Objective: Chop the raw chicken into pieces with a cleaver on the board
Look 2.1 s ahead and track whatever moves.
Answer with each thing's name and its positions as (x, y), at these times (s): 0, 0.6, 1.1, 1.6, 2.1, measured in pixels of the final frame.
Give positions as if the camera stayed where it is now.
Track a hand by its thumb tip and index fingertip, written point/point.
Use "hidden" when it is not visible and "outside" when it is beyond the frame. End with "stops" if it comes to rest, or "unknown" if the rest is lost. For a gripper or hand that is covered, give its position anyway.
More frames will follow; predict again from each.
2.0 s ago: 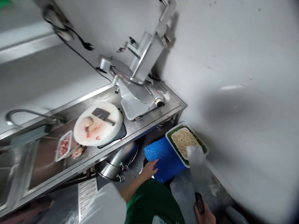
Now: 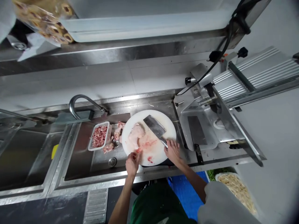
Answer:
left hand: (140, 152)/(137, 156) (119, 176)/(122, 177) unknown
right hand: (166, 146)/(166, 141) (164, 143)/(162, 136) (161, 144)/(162, 136) (143, 174)/(143, 167) (137, 189)/(141, 177)

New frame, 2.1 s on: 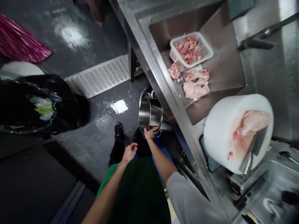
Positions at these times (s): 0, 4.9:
stainless steel pot: (150, 114) (124, 108)
left hand: (136, 146)/(138, 145) (107, 109)/(99, 104)
right hand: (146, 127)/(157, 126) (154, 118)/(155, 115)

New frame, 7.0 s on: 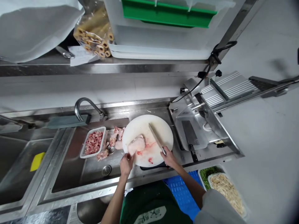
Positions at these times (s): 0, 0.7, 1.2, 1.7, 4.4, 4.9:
raw chicken leg: (137, 145) (143, 143) (143, 145) stops
left hand: (134, 153)/(132, 155) (142, 151)/(139, 155) (148, 109)/(148, 109) unknown
right hand: (162, 152)/(161, 149) (166, 147)/(163, 145) (163, 152)/(161, 145) (160, 154)/(160, 147) (163, 147)/(165, 146) (164, 148)/(166, 144)

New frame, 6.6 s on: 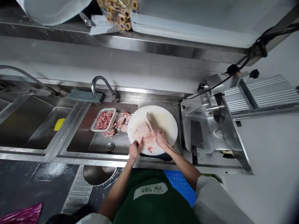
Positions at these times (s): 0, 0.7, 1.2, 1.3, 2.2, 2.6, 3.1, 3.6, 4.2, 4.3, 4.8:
steel-handled cleaver: (152, 124) (144, 121) (144, 122) (144, 124) (143, 123) (141, 123) (139, 124) (148, 119) (143, 110) (143, 130) (145, 122)
right hand: (157, 135)/(157, 132) (149, 130)/(150, 130) (150, 135)/(151, 135) (149, 136)/(150, 135) (150, 135)/(151, 134) (147, 136)/(148, 135) (144, 132)/(147, 129) (151, 130)/(152, 126) (145, 129)/(147, 127) (148, 144)/(149, 138) (148, 135)/(149, 132)

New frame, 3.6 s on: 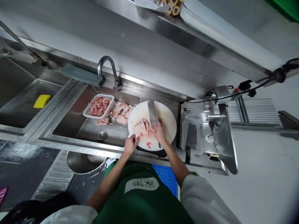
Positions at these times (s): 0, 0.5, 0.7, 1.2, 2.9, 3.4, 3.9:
steel-handled cleaver: (153, 114) (152, 105) (145, 125) (150, 117) (142, 125) (141, 119) (140, 120)
left hand: (138, 137)/(136, 141) (138, 138)/(136, 141) (138, 137)/(137, 141) (138, 138)/(136, 142) (138, 138)/(137, 142) (134, 137)/(133, 143) (119, 139)/(121, 142)
right hand: (155, 126)/(156, 123) (150, 124)/(153, 123) (149, 140)/(151, 134) (151, 131)/(152, 128) (145, 135)/(148, 132) (145, 133)/(147, 131) (144, 131)/(146, 129)

